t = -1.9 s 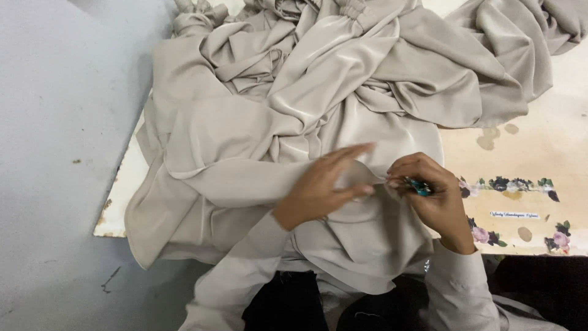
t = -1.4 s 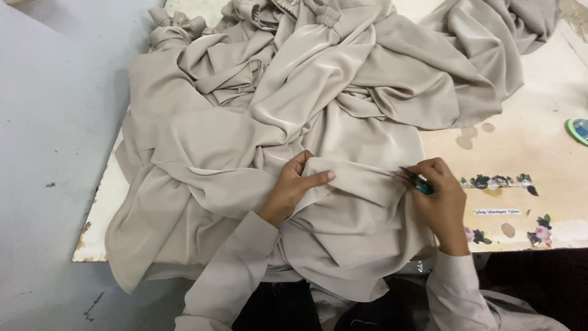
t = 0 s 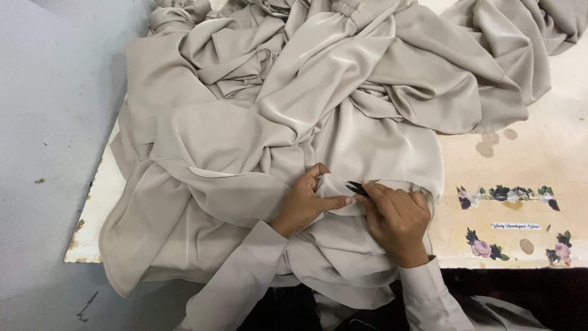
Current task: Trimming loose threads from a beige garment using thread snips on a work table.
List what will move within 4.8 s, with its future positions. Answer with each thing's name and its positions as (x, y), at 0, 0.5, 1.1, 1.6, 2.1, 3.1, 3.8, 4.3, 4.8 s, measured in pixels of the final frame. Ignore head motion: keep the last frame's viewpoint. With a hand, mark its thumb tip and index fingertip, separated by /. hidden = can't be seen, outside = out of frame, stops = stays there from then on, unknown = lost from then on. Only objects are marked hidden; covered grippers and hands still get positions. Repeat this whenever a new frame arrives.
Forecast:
teal-handled thread snips: (360, 189) (362, 188) (355, 187) (395, 198) (376, 213) (361, 220) (357, 218) stops
beige garment with elastic waistband: (289, 161) (290, 162) (289, 162) (292, 164) (295, 170) (291, 178) stops
left hand: (354, 199)/(336, 181) (354, 197)/(336, 180) (352, 197)/(336, 184) (348, 197)/(324, 199) (329, 208)/(318, 200) (329, 223)/(333, 205) (327, 215)/(337, 198) (326, 214)/(338, 195) (325, 219)/(336, 200)
right hand: (359, 191)/(364, 184) (364, 189)/(366, 186) (360, 189)/(359, 184) (386, 196)/(387, 189) (365, 214)/(372, 200) (360, 219)/(360, 212) (366, 214)/(360, 216) (371, 216)/(358, 217) (360, 219)/(358, 214)

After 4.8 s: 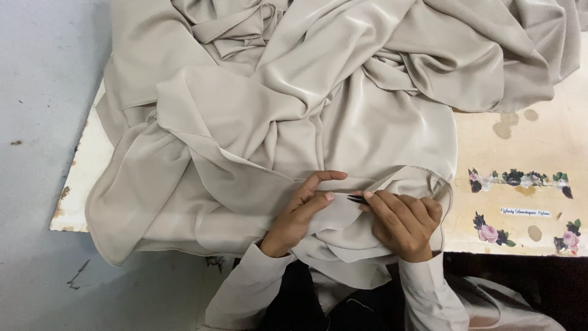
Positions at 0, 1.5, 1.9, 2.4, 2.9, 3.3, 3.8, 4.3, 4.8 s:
teal-handled thread snips: (360, 200) (372, 218) (364, 224) (361, 230) (398, 263) (438, 271) (431, 251) (427, 221) (412, 218)
beige garment with elastic waistband: (294, 149) (287, 145) (286, 149) (285, 152) (291, 159) (294, 191) (297, 168) (307, 135) (307, 130)
left hand: (327, 197)/(339, 177) (338, 215)/(352, 187) (336, 217)/(350, 188) (335, 224)/(350, 191) (352, 266)/(349, 242) (320, 284)/(303, 294) (322, 225)/(300, 230) (338, 198)/(343, 184) (342, 203)/(354, 190)
right hand: (367, 199)/(364, 194) (372, 220)/(375, 203) (381, 222)/(374, 216) (377, 227)/(368, 226) (372, 253)/(373, 246) (403, 263)/(403, 273) (395, 238)/(400, 248) (428, 222)/(437, 211) (418, 217)/(419, 209)

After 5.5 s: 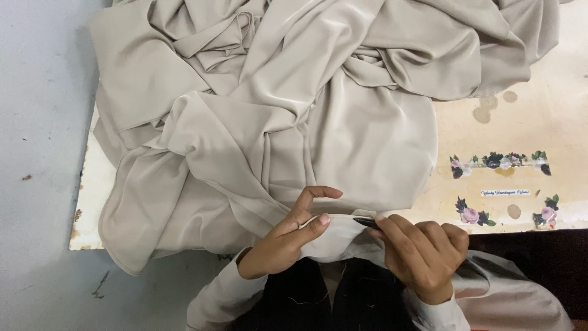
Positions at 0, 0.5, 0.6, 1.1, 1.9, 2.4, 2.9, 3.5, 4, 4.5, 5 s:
teal-handled thread snips: (368, 222) (400, 215) (392, 223) (371, 223) (384, 222) (381, 221) (430, 220) (425, 220) (386, 248) (430, 211) (452, 224)
beige garment with elastic waistband: (287, 147) (288, 147) (289, 146) (290, 146) (290, 148) (291, 149) (289, 149) (288, 149) (292, 151) (298, 150) (301, 152)
left hand: (328, 217)/(343, 200) (332, 207)/(334, 181) (334, 207)/(337, 179) (342, 216)/(348, 186) (329, 208)/(337, 177) (331, 212)/(324, 217) (311, 211)/(310, 206) (326, 206)/(288, 210) (347, 224)/(328, 214) (295, 198)/(296, 200) (285, 214)/(285, 211)
right hand: (374, 229)/(380, 217) (385, 220)/(400, 204) (386, 223)/(399, 213) (377, 224)/(381, 213) (391, 223)/(392, 215) (390, 222)/(388, 215) (408, 206)/(411, 209) (403, 204)/(407, 203) (362, 241)/(370, 212) (416, 194)/(423, 195) (422, 196)/(425, 195)

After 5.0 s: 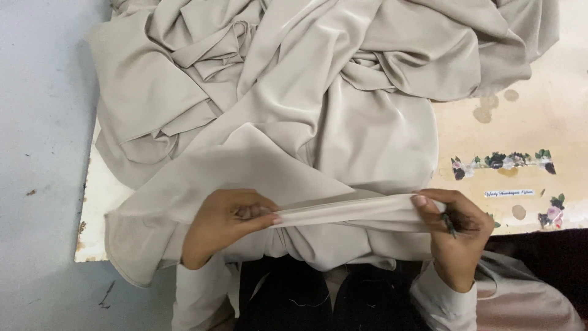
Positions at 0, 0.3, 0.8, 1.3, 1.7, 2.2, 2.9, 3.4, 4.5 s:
teal-handled thread snips: (447, 223) (470, 217) (423, 226) (368, 246) (425, 278) (346, 317) (438, 220) (357, 244) (494, 89)
beige garment with elastic waistband: (294, 154) (294, 158) (294, 163) (291, 182) (301, 195) (301, 218) (307, 183) (304, 172) (338, 166)
left hand: (280, 217)/(280, 214) (258, 201)/(262, 198) (284, 234)/(290, 226) (295, 248)/(301, 240) (267, 263)/(274, 250) (302, 302)/(309, 293) (245, 242)/(250, 241) (274, 237)/(275, 238) (242, 180)/(246, 133)
right hand: (417, 195)/(420, 194) (450, 182)/(454, 183) (388, 204)/(391, 201) (347, 232)/(352, 215) (387, 250)/(389, 249) (343, 316)/(319, 285) (418, 196)/(421, 196) (340, 235)/(324, 230) (471, 119)/(458, 90)

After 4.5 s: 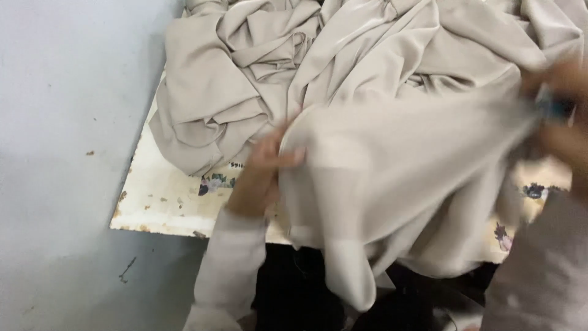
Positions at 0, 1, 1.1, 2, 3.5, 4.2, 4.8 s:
teal-handled thread snips: (553, 106) (452, 145) (454, 129) (447, 183) (394, 203) (421, 266) (448, 233)
beige garment with elastic waistband: (390, 161) (405, 168) (407, 162) (397, 144) (389, 198) (402, 199) (396, 219)
left hand: (306, 156)/(311, 116) (333, 171)/(324, 194) (364, 208)/(343, 220) (267, 121)/(278, 114) (319, 297)/(336, 287) (376, 143)/(372, 138) (398, 234)/(414, 172)
right hand: (526, 134)/(515, 104) (423, 140)/(428, 153) (426, 123)/(430, 131) (419, 175)/(456, 143) (384, 204)/(387, 174) (392, 273)/(387, 239) (427, 208)/(425, 212)

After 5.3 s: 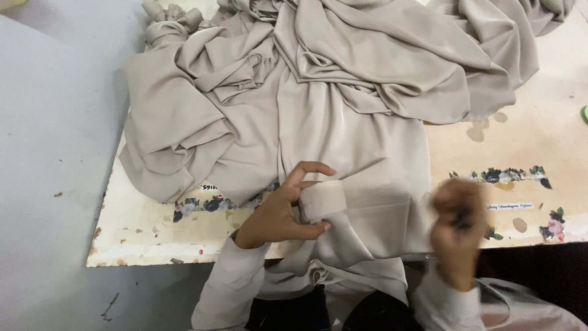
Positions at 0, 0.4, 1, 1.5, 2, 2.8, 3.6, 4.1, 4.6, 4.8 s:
teal-handled thread snips: (461, 219) (390, 228) (392, 224) (369, 234) (377, 230) (368, 233) (398, 225) (436, 205) (383, 243) hidden
beige garment with elastic waistband: (349, 234) (354, 256) (347, 249) (345, 250) (345, 252) (344, 255) (352, 259) (356, 255) (346, 246) (354, 244)
left hand: (331, 225)/(308, 226) (348, 254)/(363, 207) (339, 224)/(333, 203) (339, 225)/(336, 202) (343, 236)/(339, 210) (351, 242)/(347, 220) (349, 258)/(335, 241) (338, 252)/(320, 238) (326, 258)/(313, 255) (318, 240)/(339, 270)
right hand: (443, 210)/(445, 197) (360, 231)/(360, 203) (377, 229)/(390, 213) (357, 232)/(367, 225) (364, 229)/(372, 220) (358, 233)/(368, 223) (389, 226)/(371, 214) (410, 200)/(398, 198) (367, 215)/(361, 221) (337, 255)/(347, 264)

